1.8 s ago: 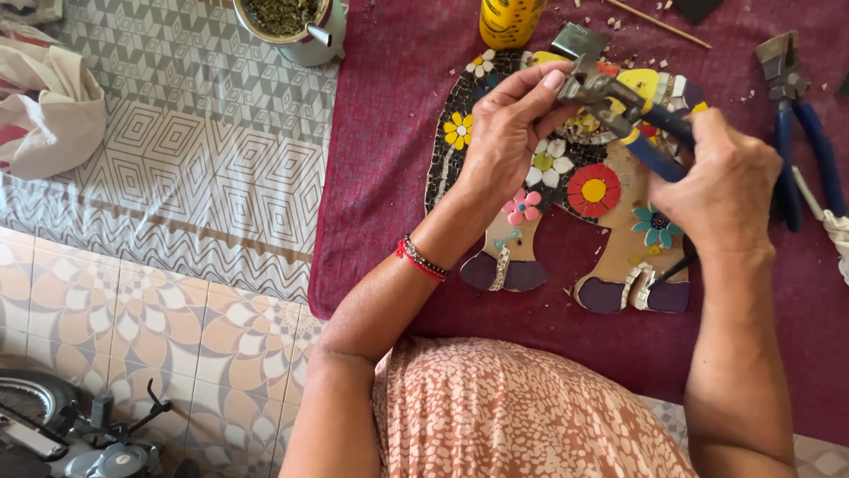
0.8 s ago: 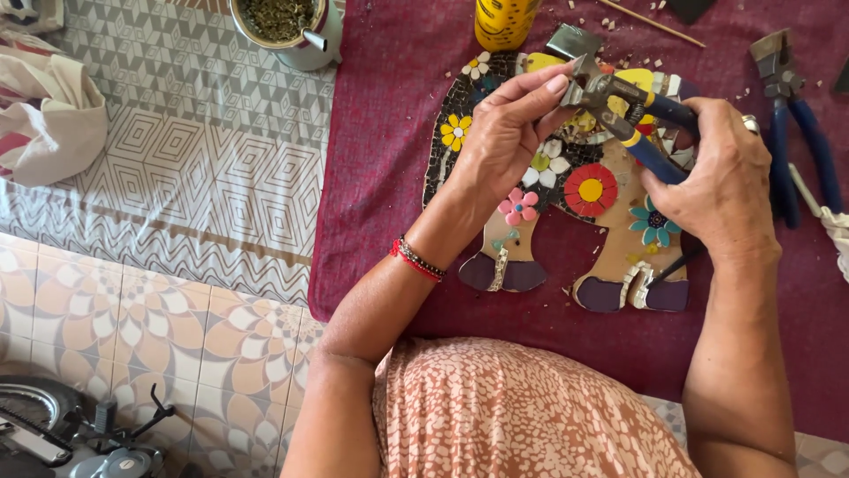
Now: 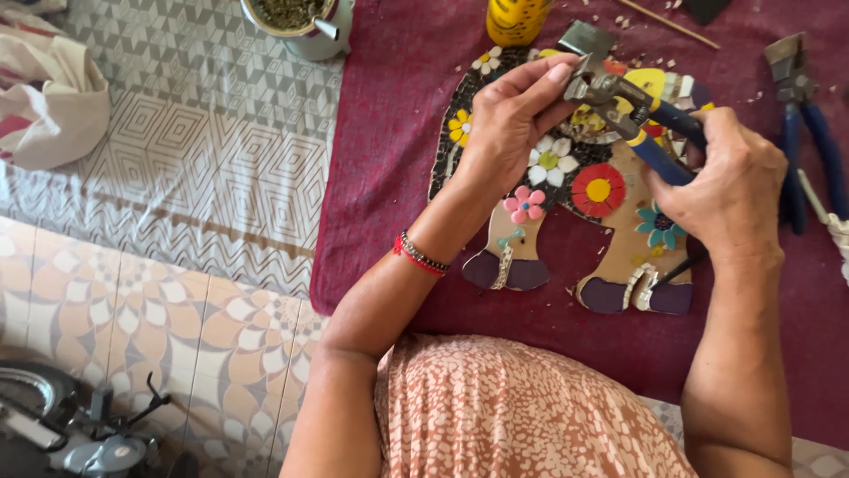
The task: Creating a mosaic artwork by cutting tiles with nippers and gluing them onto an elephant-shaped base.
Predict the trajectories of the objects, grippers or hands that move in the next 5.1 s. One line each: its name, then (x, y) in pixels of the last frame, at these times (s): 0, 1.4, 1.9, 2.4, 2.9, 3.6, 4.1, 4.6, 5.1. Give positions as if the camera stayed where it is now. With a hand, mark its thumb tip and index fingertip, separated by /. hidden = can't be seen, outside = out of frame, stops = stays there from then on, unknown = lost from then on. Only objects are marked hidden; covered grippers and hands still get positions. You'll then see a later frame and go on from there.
tile nippers with blue and yellow handles: (637, 113) (644, 111) (650, 111) (627, 115) (636, 112) (682, 94) (693, 91) (701, 93) (693, 93)
left hand: (564, 71)/(575, 58) (569, 85)/(578, 72) (549, 64)/(579, 58) (557, 58)/(587, 48) (551, 64)/(572, 41) (545, 106)/(599, 57) (550, 108)/(611, 57) (563, 88)/(597, 25) (480, 95)/(531, 39)
right hand: (641, 158)/(693, 133) (656, 153)/(705, 112) (645, 149)/(711, 118) (605, 152)/(698, 131) (616, 151)/(706, 122) (682, 149)/(721, 119) (688, 147)/(725, 119) (686, 149)/(729, 116) (685, 148)/(718, 117)

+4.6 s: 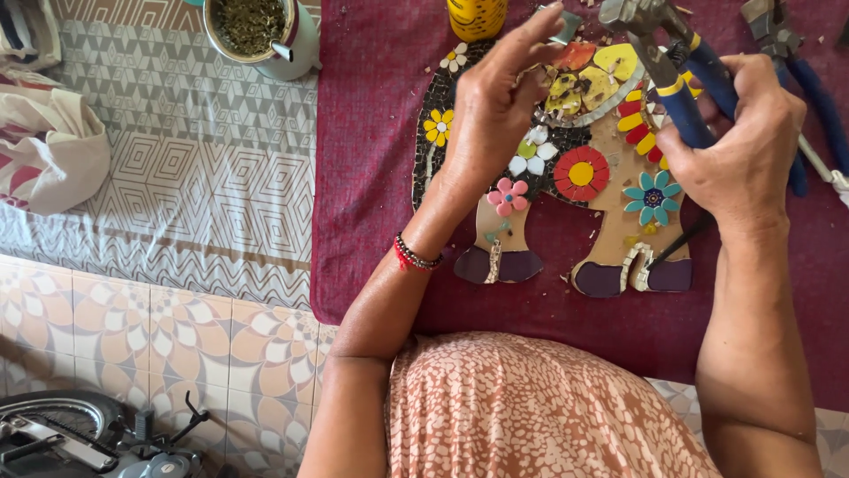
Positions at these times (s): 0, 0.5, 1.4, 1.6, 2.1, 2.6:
tile nippers with blue and yellow handles: (675, 61) (667, 63) (656, 21) (609, 36) (613, 25) (607, 22)
left hand: (532, 75)/(552, 8) (454, 91)/(494, 30) (456, 83)/(496, 26) (454, 78)/(489, 24) (474, 82)/(509, 43) outside
right hand: (668, 121)/(707, 81) (667, 120)/(696, 84) (625, 99)/(714, 0) (596, 102)/(663, 8) (611, 77)/(669, 0) (592, 77)/outside

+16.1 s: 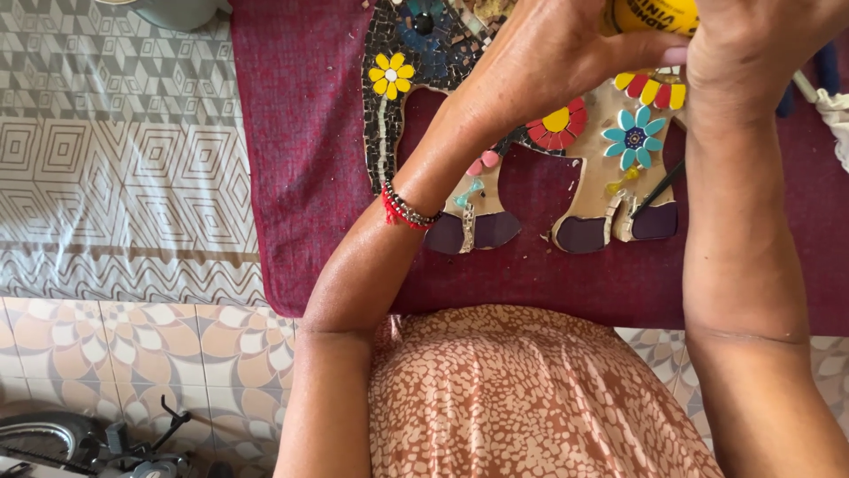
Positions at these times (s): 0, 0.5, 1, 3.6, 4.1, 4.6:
yellow glue bottle: hidden hidden (770, 30) hidden outside outside

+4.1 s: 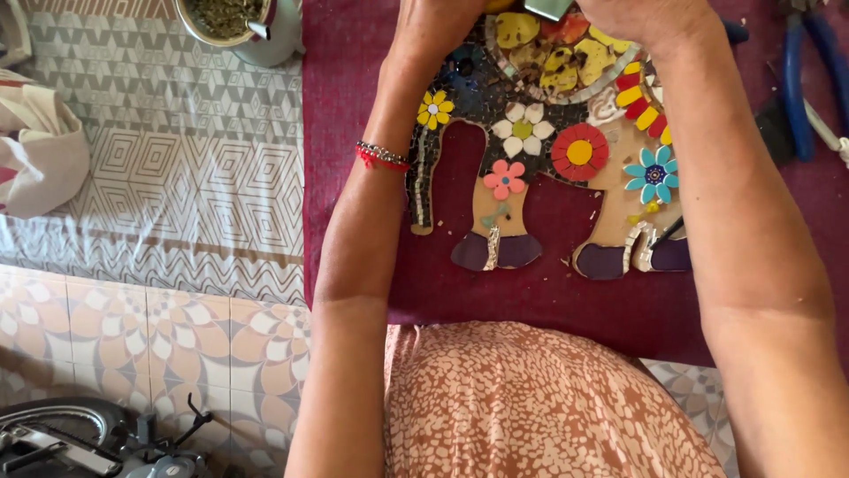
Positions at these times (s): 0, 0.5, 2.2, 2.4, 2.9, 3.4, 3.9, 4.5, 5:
small tile piece: hidden hidden (571, 60) (571, 59) (574, 64) (581, 60) (575, 63) (575, 69) (619, 93)
left hand: (460, 33)/(441, 48) (472, 25)/(458, 41) (561, 65)/(563, 50) (568, 74)/(557, 46) (565, 77)/(532, 47) (559, 64)/(535, 43) (564, 75)/(522, 43) (571, 82)/(524, 43) (591, 103)/(577, 41)

